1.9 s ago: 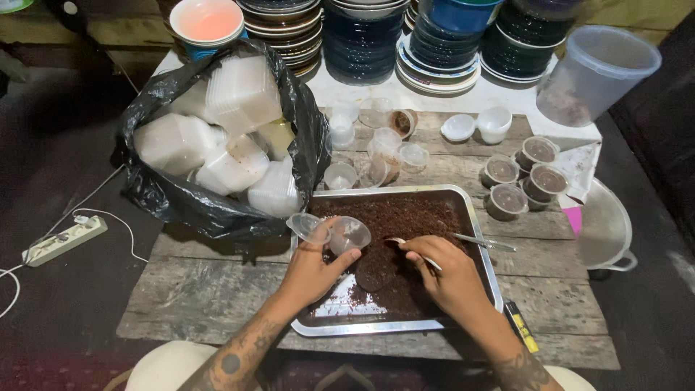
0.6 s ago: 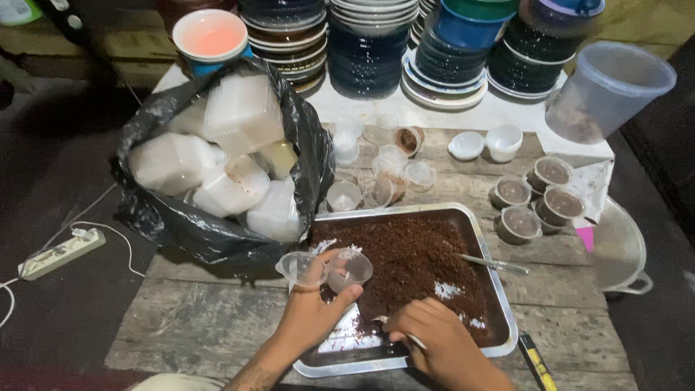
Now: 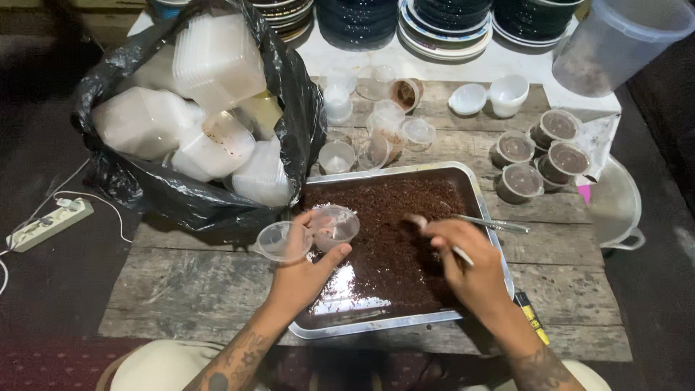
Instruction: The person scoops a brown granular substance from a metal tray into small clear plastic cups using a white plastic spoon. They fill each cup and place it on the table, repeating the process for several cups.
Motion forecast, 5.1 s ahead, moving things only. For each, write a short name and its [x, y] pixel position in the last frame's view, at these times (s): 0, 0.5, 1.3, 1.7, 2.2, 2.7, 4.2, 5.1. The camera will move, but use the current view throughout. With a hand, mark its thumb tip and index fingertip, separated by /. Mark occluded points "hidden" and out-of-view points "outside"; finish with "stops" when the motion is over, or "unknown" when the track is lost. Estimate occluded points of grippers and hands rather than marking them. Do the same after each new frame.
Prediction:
white plastic spoon: [441, 238] [415, 249] [420, 246] [413, 256] [428, 244] [415, 258] [417, 250] [408, 254]
left hand: [351, 245]/[320, 212] [345, 246]/[327, 212] [345, 247]/[325, 213] [345, 247]/[323, 212] [356, 260]/[341, 223] [356, 253]/[332, 211] [360, 257]/[335, 215] [358, 250]/[329, 213]
right hand: [432, 239]/[422, 235] [412, 248]/[400, 246] [418, 252]/[406, 243] [409, 260]/[398, 257] [421, 246]/[416, 241] [409, 261]/[400, 258] [414, 254]/[403, 245] [404, 258]/[394, 254]

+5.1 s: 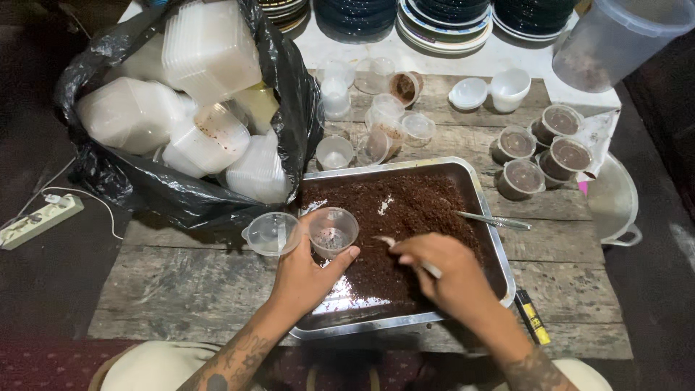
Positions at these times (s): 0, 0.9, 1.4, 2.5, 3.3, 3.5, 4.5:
white plastic spoon: [408, 254] [459, 255] [459, 255] [459, 255] [459, 255] [456, 263] [447, 248]
metal spoon: [485, 218] [485, 218] [484, 199] [476, 201] [465, 189] stops
right hand: [404, 257]/[394, 253] [505, 237]/[529, 256] [485, 197]/[486, 197] [478, 207]/[478, 217] [494, 220]/[510, 217] [486, 258]/[508, 250] [445, 250]/[437, 246]

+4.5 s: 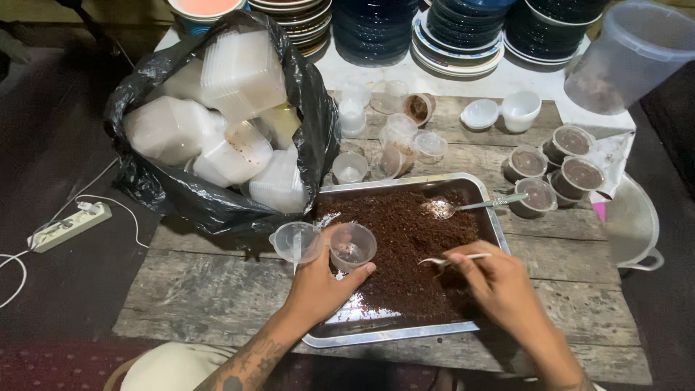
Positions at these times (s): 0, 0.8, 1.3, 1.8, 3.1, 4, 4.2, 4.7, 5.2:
clear plastic cup with hinged lid: [346, 247] [357, 237] [351, 242] [351, 242] [353, 242] [355, 239] [353, 240] [353, 241] [365, 249]
white plastic spoon: [455, 258] [438, 246] [436, 251] [438, 249] [443, 257] [453, 246] [440, 252] [456, 253] [445, 258]
left hand: [369, 268]/[347, 227] [378, 257]/[356, 218] [376, 259]/[355, 222] [376, 258]/[355, 223] [381, 258]/[354, 220] [377, 261]/[349, 220] [371, 263]/[351, 220] [378, 260]/[355, 223] [386, 272]/[368, 226]
right hand: [454, 263]/[447, 259] [432, 243]/[427, 247] [431, 255]/[430, 254] [436, 254]/[432, 254] [431, 257]/[425, 257] [451, 250]/[441, 247] [437, 263]/[426, 252] [453, 258]/[443, 250] [443, 264]/[432, 260]

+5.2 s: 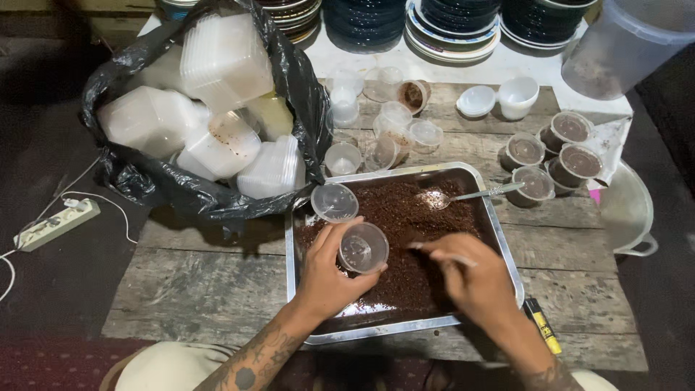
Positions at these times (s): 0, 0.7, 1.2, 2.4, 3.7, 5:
white plastic spoon: [442, 253] [449, 243] [442, 244] [467, 239] [448, 242] [442, 246]
left hand: [382, 267]/[363, 220] [376, 267]/[360, 226] [376, 271]/[360, 225] [389, 273]/[366, 226] [376, 264]/[347, 220] [388, 271]/[361, 226]
right hand: [440, 258]/[428, 254] [440, 246]/[433, 243] [436, 242]/[429, 244] [476, 236]/[460, 232] [439, 243]/[434, 239] [438, 248]/[428, 243]

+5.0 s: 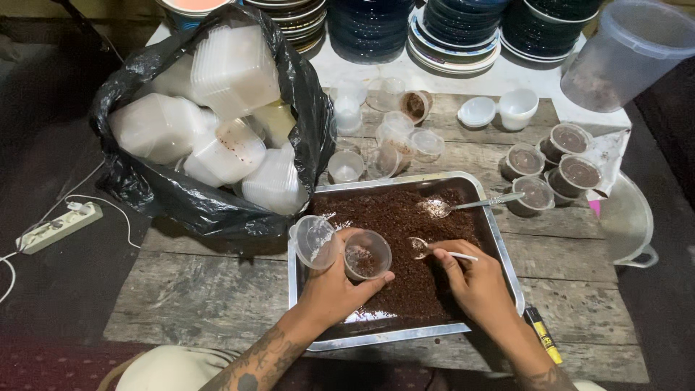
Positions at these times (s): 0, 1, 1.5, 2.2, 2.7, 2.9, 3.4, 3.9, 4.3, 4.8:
clear plastic cup with hinged lid: [362, 254] [361, 251] [366, 255] [372, 270] [373, 275] [373, 273] [367, 272] [373, 276] [374, 277] [373, 271]
white plastic spoon: [443, 252] [445, 251] [465, 248] [416, 284] [414, 285] [420, 286] [415, 281] stops
left hand: [389, 276]/[363, 233] [389, 273]/[364, 232] [392, 279]/[372, 235] [391, 293]/[386, 256] [399, 294]/[381, 260] [400, 297]/[383, 253] [383, 282]/[371, 250] [395, 283]/[386, 258] [395, 286]/[384, 262] [380, 290]/[378, 239]
right hand: [439, 254]/[429, 250] [441, 248]/[433, 248] [476, 246]/[458, 240] [417, 287]/[403, 281] [414, 285]/[400, 281] [422, 288]/[406, 284] [417, 282]/[402, 280] stops

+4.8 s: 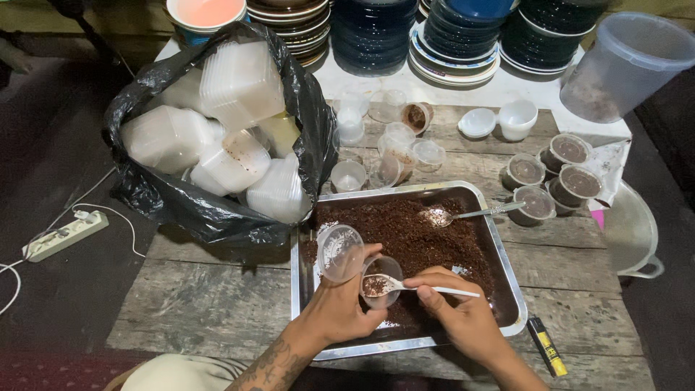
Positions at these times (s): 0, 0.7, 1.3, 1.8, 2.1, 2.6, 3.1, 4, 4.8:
white plastic spoon: [418, 288] [416, 286] [416, 288] [422, 284] [423, 283] [421, 290] [418, 291] [467, 262] [456, 257]
left hand: [383, 298]/[381, 248] [387, 294]/[381, 242] [397, 296]/[383, 261] [398, 295]/[379, 247] [385, 308]/[386, 255] [397, 295]/[386, 268] [395, 297]/[386, 267] [399, 292]/[374, 249] [386, 287]/[371, 250]
right hand: [420, 290]/[405, 286] [415, 288]/[401, 284] [420, 289]/[404, 287] [422, 285]/[410, 281] [425, 283]/[412, 279] [419, 291]/[406, 287] [420, 291]/[404, 291] [465, 273]/[463, 266] [453, 264]/[449, 258]

